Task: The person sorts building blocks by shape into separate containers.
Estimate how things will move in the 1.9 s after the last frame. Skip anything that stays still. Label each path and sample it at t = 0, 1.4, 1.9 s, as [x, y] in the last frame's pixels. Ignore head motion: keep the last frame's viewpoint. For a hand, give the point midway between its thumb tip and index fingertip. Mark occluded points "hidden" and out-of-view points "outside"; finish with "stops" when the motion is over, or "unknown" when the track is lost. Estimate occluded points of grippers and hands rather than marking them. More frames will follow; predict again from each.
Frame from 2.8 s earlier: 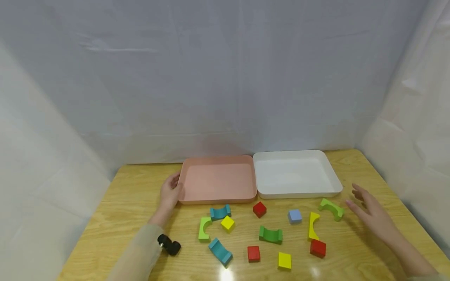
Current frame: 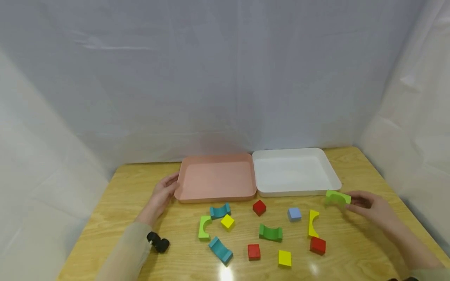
light green arch block: [338, 197] [296, 182] [279, 179]
right hand: [334, 199] [293, 182] [278, 179]

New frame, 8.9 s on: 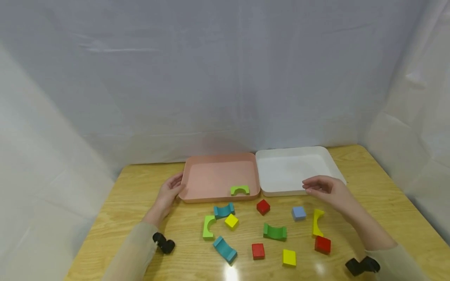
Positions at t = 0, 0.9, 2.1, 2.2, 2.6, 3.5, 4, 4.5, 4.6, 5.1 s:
yellow arch block: [316, 223] [316, 223] [316, 223] [316, 223] [316, 223] [316, 223] [317, 223] [316, 222] [315, 222] [311, 213]
right hand: [296, 185] [310, 195] [311, 205] [311, 206] [311, 209] [309, 211] [310, 210] [309, 210] [309, 210] [304, 202]

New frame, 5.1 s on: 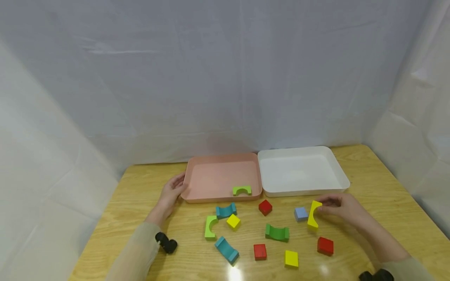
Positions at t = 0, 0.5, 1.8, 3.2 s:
yellow arch block: [313, 214] [306, 208] [280, 188] hidden
right hand: [307, 203] [300, 196] [277, 178] unknown

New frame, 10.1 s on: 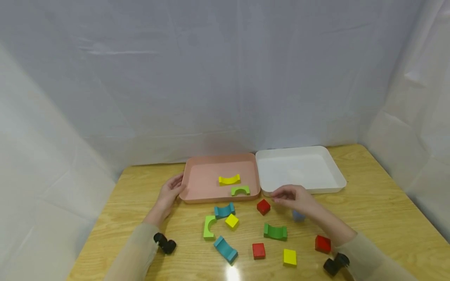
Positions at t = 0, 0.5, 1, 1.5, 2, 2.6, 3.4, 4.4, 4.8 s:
right hand: [265, 196] [270, 200] [273, 208] [276, 215] [274, 221] [274, 226] [273, 230] [274, 226] [274, 222]

